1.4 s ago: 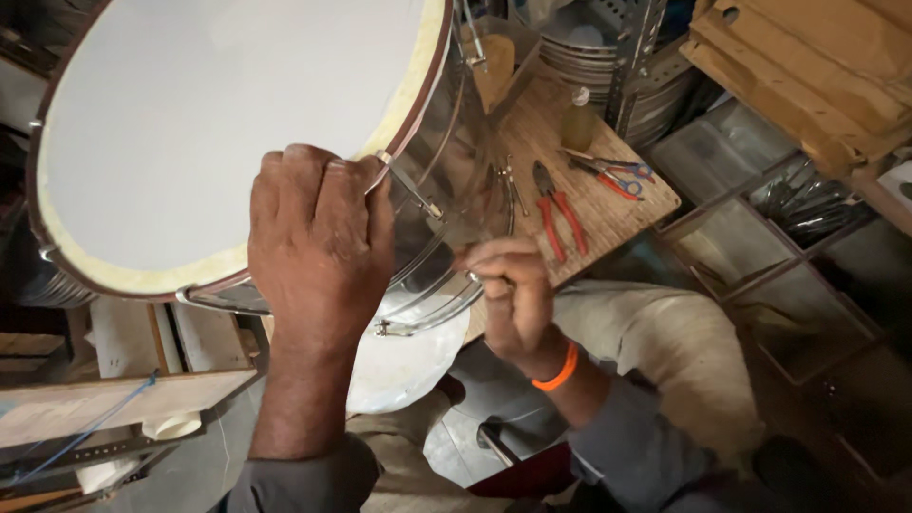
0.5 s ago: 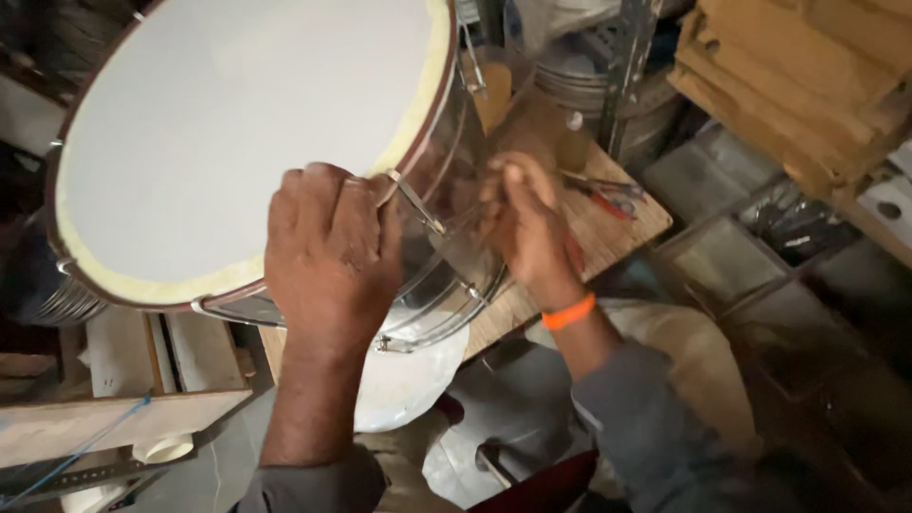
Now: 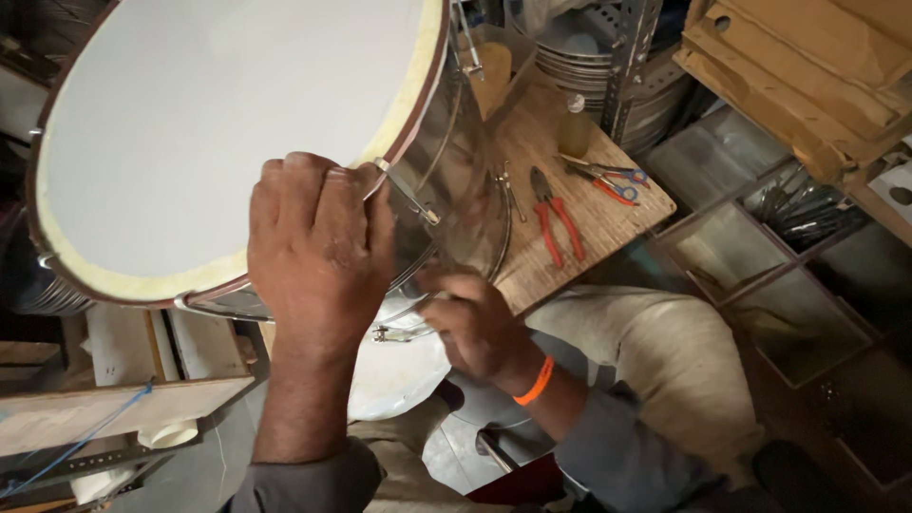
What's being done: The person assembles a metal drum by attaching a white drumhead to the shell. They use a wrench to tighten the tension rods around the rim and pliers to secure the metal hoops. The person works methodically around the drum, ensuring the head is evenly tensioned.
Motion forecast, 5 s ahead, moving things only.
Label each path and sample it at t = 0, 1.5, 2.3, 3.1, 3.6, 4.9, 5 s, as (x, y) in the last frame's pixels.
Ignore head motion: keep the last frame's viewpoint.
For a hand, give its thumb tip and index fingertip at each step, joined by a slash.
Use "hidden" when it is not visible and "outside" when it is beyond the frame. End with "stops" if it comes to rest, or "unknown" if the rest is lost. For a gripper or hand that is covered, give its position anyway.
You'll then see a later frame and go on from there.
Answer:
metal drum with white drumhead: (264, 145) (211, 178) (264, 171) (264, 166) (256, 149) (280, 150) (272, 145)
steel wrench: (435, 271) (487, 211) (501, 316) (505, 260) (507, 224) (547, 249) (547, 249)
red-handled pliers: (553, 214) (553, 214) (553, 214) (553, 214) (553, 214) (561, 198) (557, 195)
small ring-ended metal tool: (373, 184) hidden hidden hidden (327, 213) (349, 234) (329, 285)
left hand: (378, 178)/(366, 185) (359, 214)/(346, 213) (126, 319)/(54, 294) (267, 289)/(214, 316) (346, 211)/(338, 203) (366, 227)/(360, 208) (358, 231)/(357, 212)
right hand: (441, 310)/(433, 300) (517, 188)/(508, 179) (490, 297)/(491, 239) (495, 213)/(487, 169) (503, 226)/(494, 208) (558, 227)/(562, 181) (559, 219)/(569, 188)

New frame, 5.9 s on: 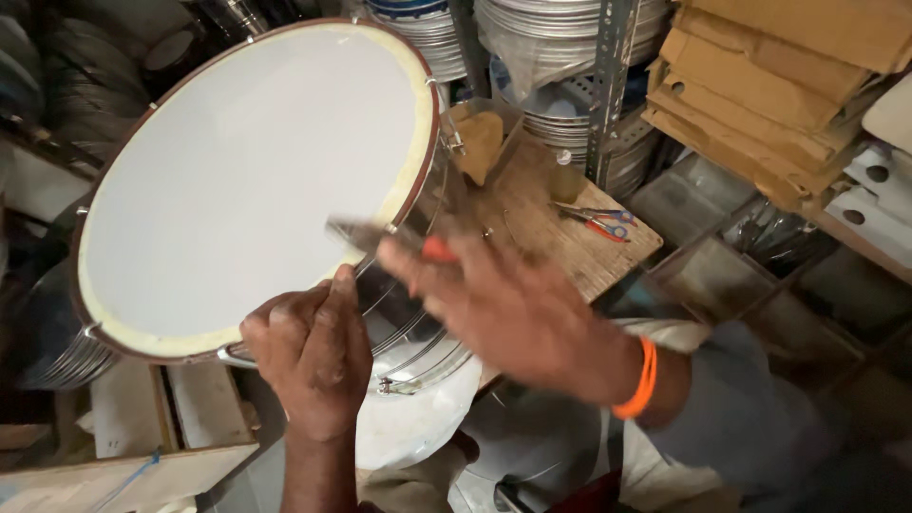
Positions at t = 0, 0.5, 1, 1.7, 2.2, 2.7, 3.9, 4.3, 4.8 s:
metal drum with white drumhead: (274, 207) (268, 216) (283, 204) (283, 192) (297, 203) (256, 212) (247, 264) (252, 266) (267, 265)
steel wrench: (534, 289) (534, 289) (534, 289) (534, 289) (534, 289) (513, 290) (447, 328) (427, 335) (449, 322)
red-handled pliers: (406, 245) (378, 327) (569, 239) (443, 196) (559, 241) (537, 257) stops
small ring-ended metal tool: hidden hidden (345, 273) hidden hidden (306, 278) (365, 265) (375, 264) hidden
left hand: (345, 292)/(347, 277) (349, 296)/(348, 300) (363, 258)/(361, 233) (382, 258)/(360, 263) (269, 275)/(272, 293) (349, 241)/(349, 213) (381, 251)/(375, 221) (388, 250)/(383, 222) (395, 253)/(389, 221)
right hand: (425, 285)/(385, 233) (436, 340)/(371, 311) (568, 265)/(575, 211) (460, 249)/(460, 207) (583, 275)/(575, 228) (538, 305)/(536, 292) (536, 255)/(526, 238) (533, 276)/(530, 262) (481, 306)/(484, 295)

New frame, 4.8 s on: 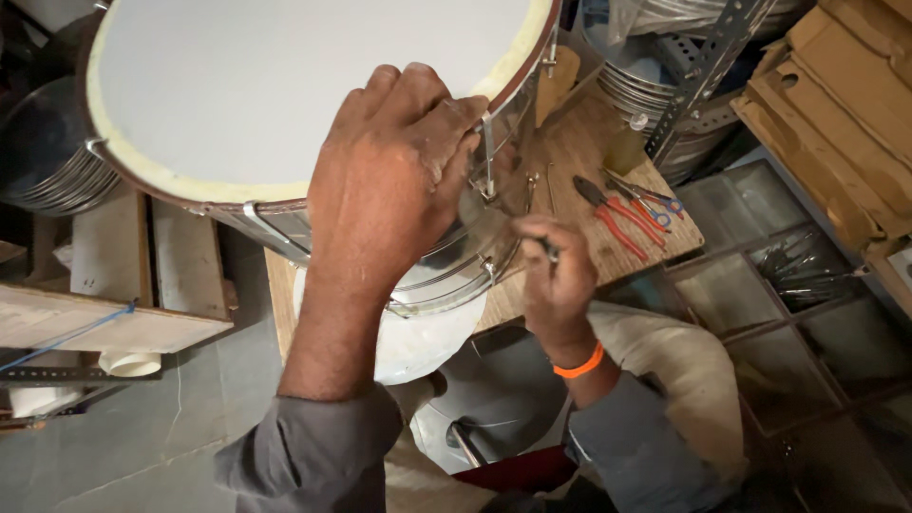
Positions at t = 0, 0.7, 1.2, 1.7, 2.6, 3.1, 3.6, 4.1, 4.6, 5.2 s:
metal drum with white drumhead: (321, 114) (323, 92) (323, 92) (305, 95) (328, 72) (333, 67) (332, 68) (330, 68) (340, 59) (345, 59)
steel wrench: (534, 239) (568, 303) (489, 325) (534, 261) (535, 210) (568, 209) (494, 197) (569, 191) (522, 202) (570, 205)
left hand: (468, 146)/(475, 103) (522, 223)/(473, 237) (472, 260)/(481, 305) (438, 184)/(418, 170) (460, 135)/(454, 110) (457, 126)/(456, 105) (454, 123)/(452, 103) (458, 122)/(453, 100) (461, 112)/(452, 100) (464, 120)/(462, 99)
right hand: (528, 239)/(533, 228) (560, 286)/(563, 189) (554, 311)/(550, 236) (546, 254)/(570, 224) (550, 235)/(541, 220) (555, 231)/(555, 223) (496, 261)/(482, 246) (564, 215)/(566, 203) (518, 221)/(519, 234) (542, 232)/(550, 214)

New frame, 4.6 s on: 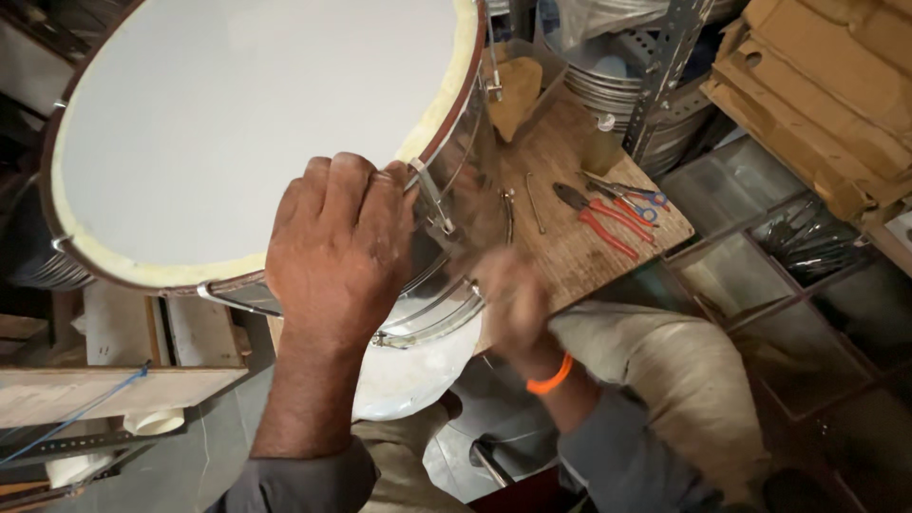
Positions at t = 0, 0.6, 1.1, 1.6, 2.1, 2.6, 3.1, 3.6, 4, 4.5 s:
metal drum with white drumhead: (274, 150) (279, 149) (275, 152) (266, 152) (267, 151) (246, 161) (272, 165) (288, 148) (275, 147) (271, 143)
steel wrench: (467, 264) (505, 265) (503, 231) (506, 256) (494, 249) (498, 216) (491, 315) (501, 275) (518, 265) (544, 251)
left hand: (399, 181)/(388, 172) (404, 187)/(399, 169) (403, 186)/(393, 174) (402, 186)/(393, 167) (395, 182)/(389, 171) (394, 219)/(391, 194) (155, 327)/(112, 309) (243, 289)/(199, 289) (380, 222)/(344, 227) (306, 202)/(309, 192)
right hand: (486, 264)/(488, 276) (509, 274)/(515, 255) (523, 223)/(518, 215) (518, 265)/(523, 248) (509, 262)/(506, 237) (534, 193)/(525, 183) (488, 302)/(490, 248) (495, 264)/(500, 214) (519, 183)/(509, 154) (556, 241)/(557, 231)

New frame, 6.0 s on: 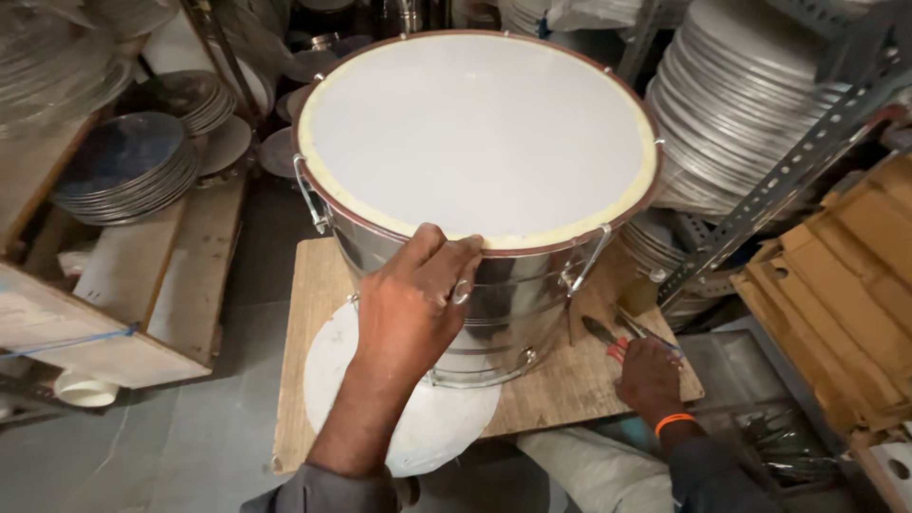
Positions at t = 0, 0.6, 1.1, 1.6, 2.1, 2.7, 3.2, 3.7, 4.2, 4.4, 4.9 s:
metal drum with white drumhead: (477, 185) (459, 177) (472, 170) (472, 167) (481, 171) (504, 179) (504, 179) (524, 162) (523, 160) (520, 166) (514, 169)
steel wrench: hidden hidden hidden hidden hidden (561, 368) (620, 387) (587, 323) (553, 313) (572, 276) (580, 320)
red-handled pliers: (613, 343) (631, 332) (574, 279) (640, 330) (623, 358) (703, 349) stops
small ring-ended metal tool: (462, 288) (522, 277) (529, 261) (524, 266) hidden hidden hidden hidden (576, 220) stops
left hand: (474, 261)/(475, 240) (520, 257)/(506, 256) (519, 249)/(508, 252) (531, 245)/(508, 250) (512, 273)/(503, 253) (544, 317)/(567, 329) (567, 357)/(560, 381) (575, 224)/(578, 206) (575, 221)/(577, 209) (573, 231)/(580, 208) (571, 222)/(570, 211)
right hand: (620, 376)/(639, 349) (625, 353)/(623, 345) (561, 311)/(578, 286) (597, 336)/(611, 315) (609, 363)/(626, 336) (581, 411)/(569, 389) (632, 399)/(657, 378) (606, 346)/(606, 335) (555, 344)/(557, 334) (610, 261)/(601, 255) (586, 336)/(586, 325)

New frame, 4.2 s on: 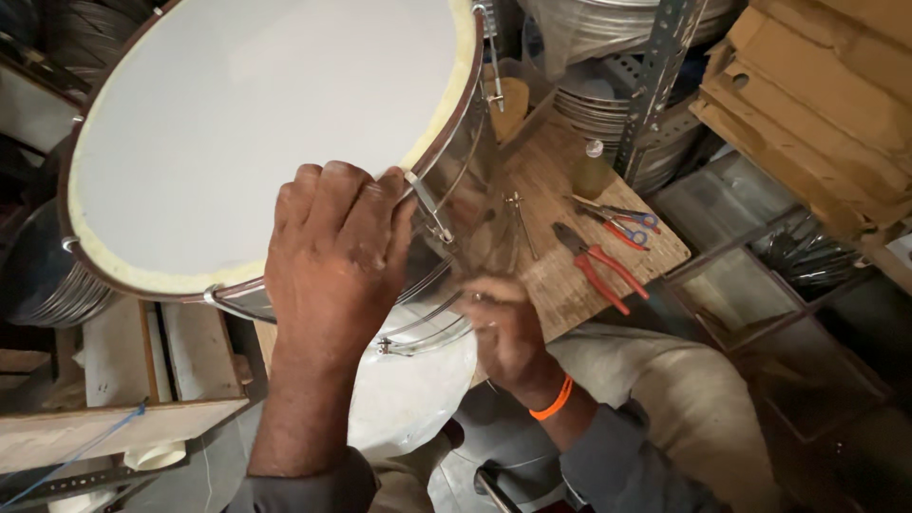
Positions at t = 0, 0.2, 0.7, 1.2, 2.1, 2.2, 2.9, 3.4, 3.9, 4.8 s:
metal drum with white drumhead: (282, 160) (276, 173) (274, 178) (272, 181) (272, 178) (267, 176) (276, 179) (268, 183) (272, 181) (312, 180)
steel wrench: (463, 282) (484, 221) (489, 283) (487, 234) (482, 220) (524, 224) (493, 227) (488, 268) (486, 227) (508, 340)
left hand: (407, 192)/(396, 180) (406, 207)/(395, 181) (401, 197)/(388, 188) (408, 202)/(397, 183) (410, 205)/(400, 185) (403, 199)/(392, 186) (409, 205)/(392, 186) (404, 196)/(393, 182) (407, 208)/(400, 189) (196, 317)/(155, 311)
right hand: (476, 316)/(476, 303) (517, 188)/(507, 183) (499, 300)/(500, 284) (527, 186)/(514, 184) (520, 191)/(511, 186) (548, 217)/(542, 207) (528, 204)/(516, 201) (510, 295)/(514, 276) (514, 200)/(504, 191) (510, 325)/(509, 265)

